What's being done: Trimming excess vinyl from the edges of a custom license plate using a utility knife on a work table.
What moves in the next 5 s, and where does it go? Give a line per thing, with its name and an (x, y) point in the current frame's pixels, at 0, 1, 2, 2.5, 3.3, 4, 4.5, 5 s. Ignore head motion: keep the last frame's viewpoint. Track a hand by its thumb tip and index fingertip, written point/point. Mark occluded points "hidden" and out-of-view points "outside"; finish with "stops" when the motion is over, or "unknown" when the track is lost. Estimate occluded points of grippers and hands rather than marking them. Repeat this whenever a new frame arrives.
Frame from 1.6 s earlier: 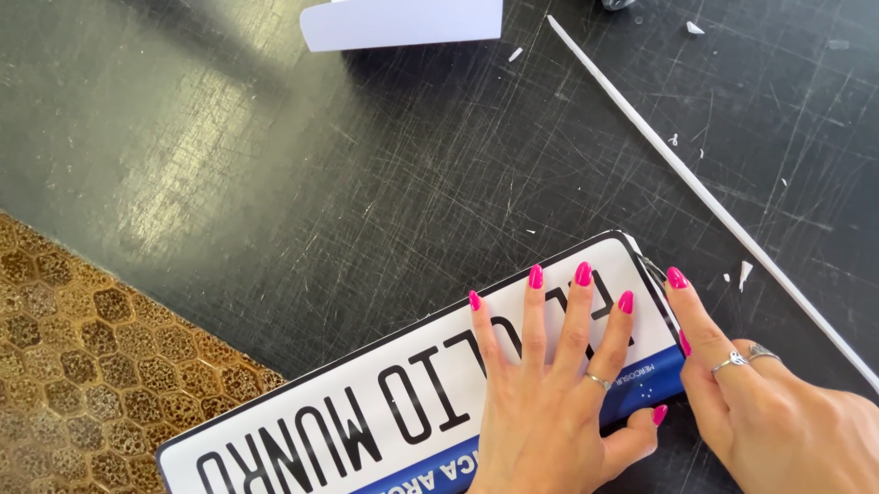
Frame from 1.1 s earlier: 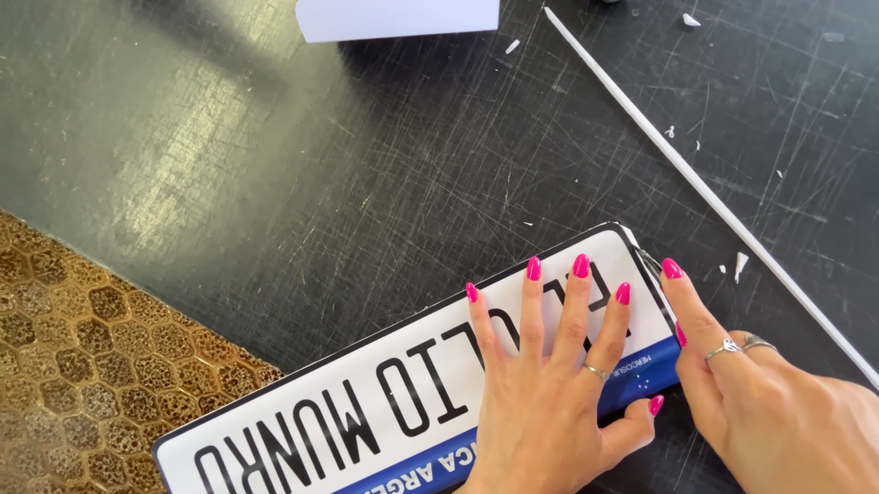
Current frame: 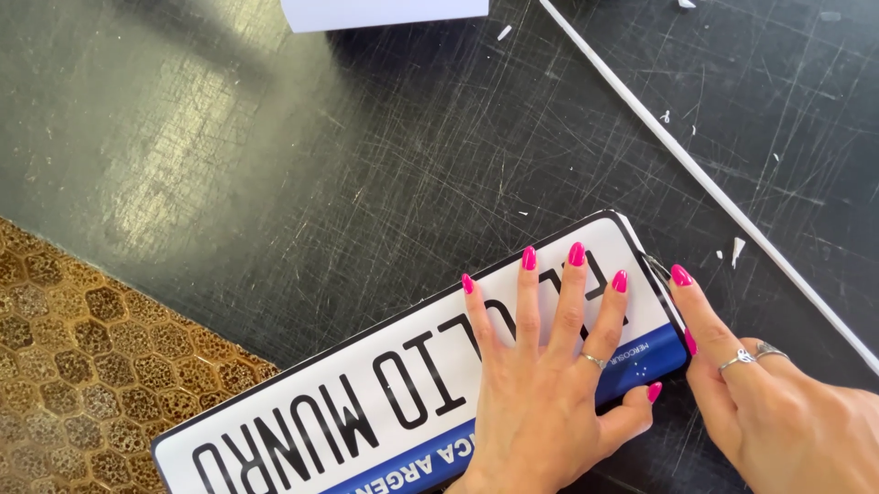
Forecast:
red utility knife: (669, 285) (684, 306) (698, 327) (702, 335) (709, 350) (721, 367) (860, 394) (692, 273)
right hand: (709, 335)/(688, 273) (721, 368)/(700, 298) (742, 387)/(715, 324) (759, 398)/(719, 332) (800, 430)/(760, 409) (824, 460)/outside (835, 445)/(826, 372) (721, 290)/(679, 232)

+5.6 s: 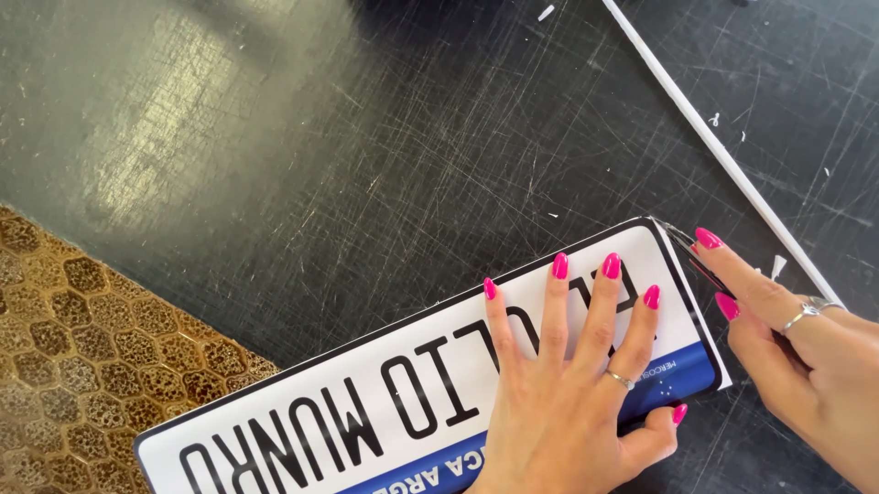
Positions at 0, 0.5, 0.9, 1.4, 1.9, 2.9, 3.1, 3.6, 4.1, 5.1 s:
custom license plate: (435, 386) (435, 386) (435, 386) (435, 386) (435, 386) (440, 423) (438, 426) (517, 434) (491, 479) outside
red utility knife: (721, 284) (720, 282) (698, 265) (713, 306) (753, 399) (832, 326) (867, 357) (808, 360) outside outside
left hand: (666, 406)/(656, 294) (668, 407)/(655, 296) (669, 402)/(656, 294) (676, 407)/(657, 296) (678, 405)/(663, 297) outside/(629, 365) outside/(589, 377) (634, 356)/(589, 300) (681, 462)/(628, 404) outside
right hand: (751, 311)/(707, 238) (750, 310)/(704, 240) (746, 312)/(708, 241) (765, 363)/(731, 294) (827, 466)/(774, 401) (843, 320)/(765, 291) (854, 326)/(769, 317) (789, 361)/(713, 344) outside/(832, 388) outside/(808, 458)

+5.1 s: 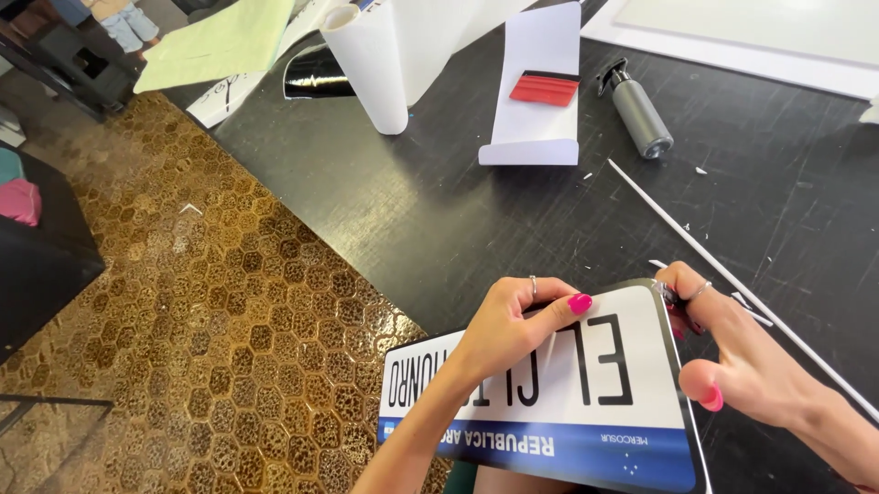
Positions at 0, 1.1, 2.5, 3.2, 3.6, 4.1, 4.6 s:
custom license plate: (529, 391) (527, 386) (510, 410) (509, 412) (510, 410) (511, 410) (515, 400)
red utility knife: (680, 313) (678, 336) (691, 359) (677, 351) (681, 354) (691, 361) (692, 337)
left hand: (586, 299)/(587, 320) (581, 294)/(584, 314) (599, 354)/(602, 356) (594, 353)/(596, 355) (597, 355)/(597, 353) (597, 347)/(600, 350) (598, 333)/(600, 337)
right hand: (688, 365)/(680, 330) (694, 354)/(667, 358) (699, 396)/(704, 394) (692, 397)/(694, 394) (689, 398)/(693, 402) (693, 390)/(698, 396) (700, 373)/(689, 377)

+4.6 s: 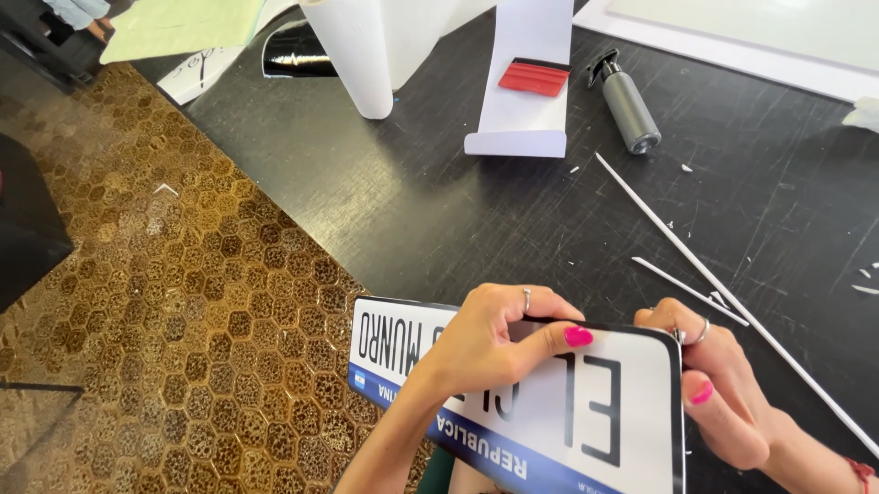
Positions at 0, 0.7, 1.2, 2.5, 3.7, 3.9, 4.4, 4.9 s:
custom license plate: (497, 395) (500, 376) (488, 356) (448, 316) (472, 320) (476, 316) (455, 328) (471, 312)
red utility knife: (680, 338) (694, 294) (717, 279) (720, 361) (690, 264) (678, 248) (710, 344) (685, 330)
left hand: (584, 331)/(586, 334) (596, 289)/(593, 310) (591, 258)/(573, 292) (520, 205)/(516, 242) (542, 243)/(538, 255) (542, 237)/(539, 250) (521, 229)/(516, 220) (571, 297)/(600, 263)
right hand: (687, 375)/(673, 376) (725, 355)/(691, 326) (751, 305)/(700, 291) (739, 368)/(703, 367) (665, 222)/(631, 236) (627, 232)/(628, 243) (699, 308)/(666, 300) (677, 303)/(651, 325)

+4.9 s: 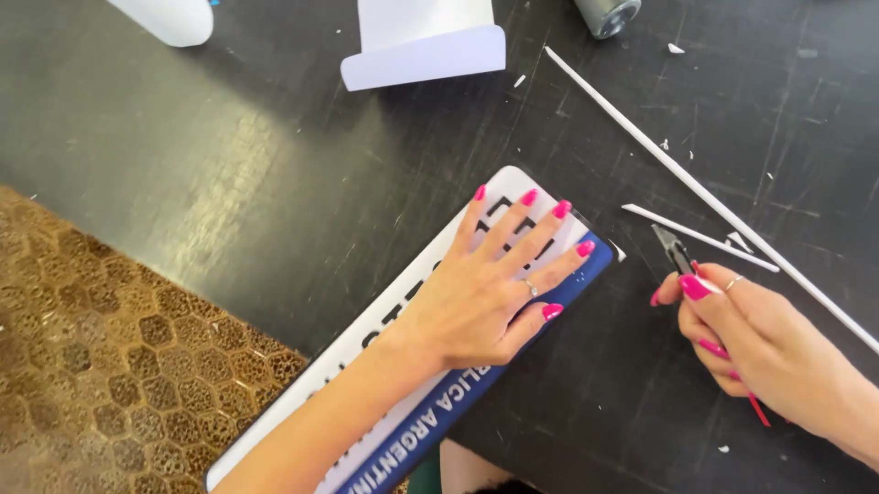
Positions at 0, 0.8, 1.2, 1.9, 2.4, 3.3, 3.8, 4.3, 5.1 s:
custom license plate: (419, 357) (447, 283) (447, 283) (447, 283) (447, 283) (447, 283) (458, 301) (459, 340) (459, 381)
red utility knife: (707, 316) (605, 225) (601, 225) (603, 229) (609, 230) (609, 240) (613, 257) (682, 275) (602, 264)
left hand: (553, 309)/(587, 252) (523, 281)/(545, 222) (525, 285)/(543, 221) (528, 280)/(547, 221) (524, 275)/(547, 218) (528, 276)/(551, 215) (535, 281)/(557, 220) (518, 232)/(504, 170) (400, 479)/(399, 426)
right hand: (693, 280)/(657, 308) (655, 251)/(601, 205) (648, 246)/(596, 208) (663, 251)/(597, 210) (664, 255)/(603, 210) (664, 268)/(615, 221) (647, 296)/(628, 261) (657, 270)/(632, 254) (555, 248)/(527, 245)

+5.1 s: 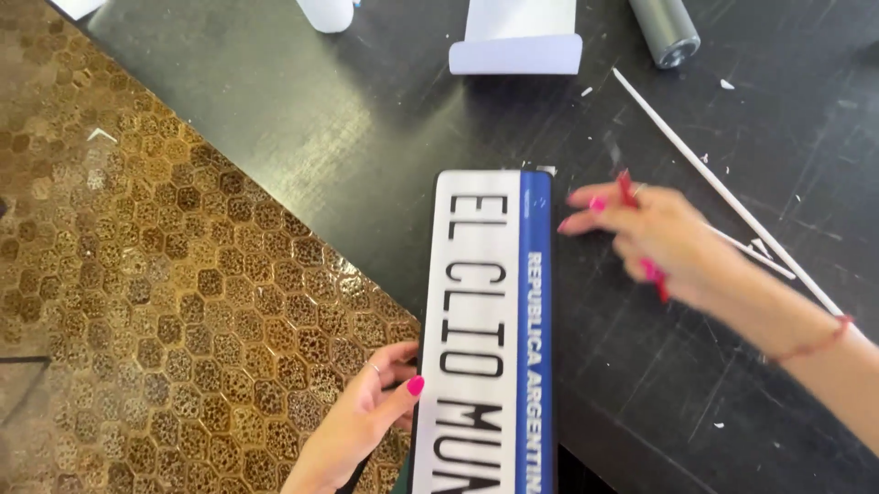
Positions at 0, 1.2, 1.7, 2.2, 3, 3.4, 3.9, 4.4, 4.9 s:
custom license plate: (483, 343) (504, 390) (527, 347) stops
red utility knife: (637, 226) (714, 221) (623, 290) (671, 235) (659, 232) (657, 235) (644, 223) (642, 233) (665, 244)
small white vinyl corner scrap: (545, 169) (667, 209) (651, 191) stops
left hand: (426, 378)/(430, 348) (428, 411)/(433, 394) (483, 351)/(478, 289) (591, 289)/(606, 224) (590, 281)/(606, 212) (590, 282)/(607, 211) (596, 279)/(615, 212) (597, 274)/(618, 211) (597, 282)/(620, 213)
right hand: (599, 206)/(575, 206) (683, 213)/(657, 204) (636, 322)/(614, 255) (693, 252)/(668, 206) (685, 256)/(647, 210) (693, 261)/(648, 212) (691, 263)/(648, 211) (681, 276)/(652, 223) (682, 265)/(671, 217)

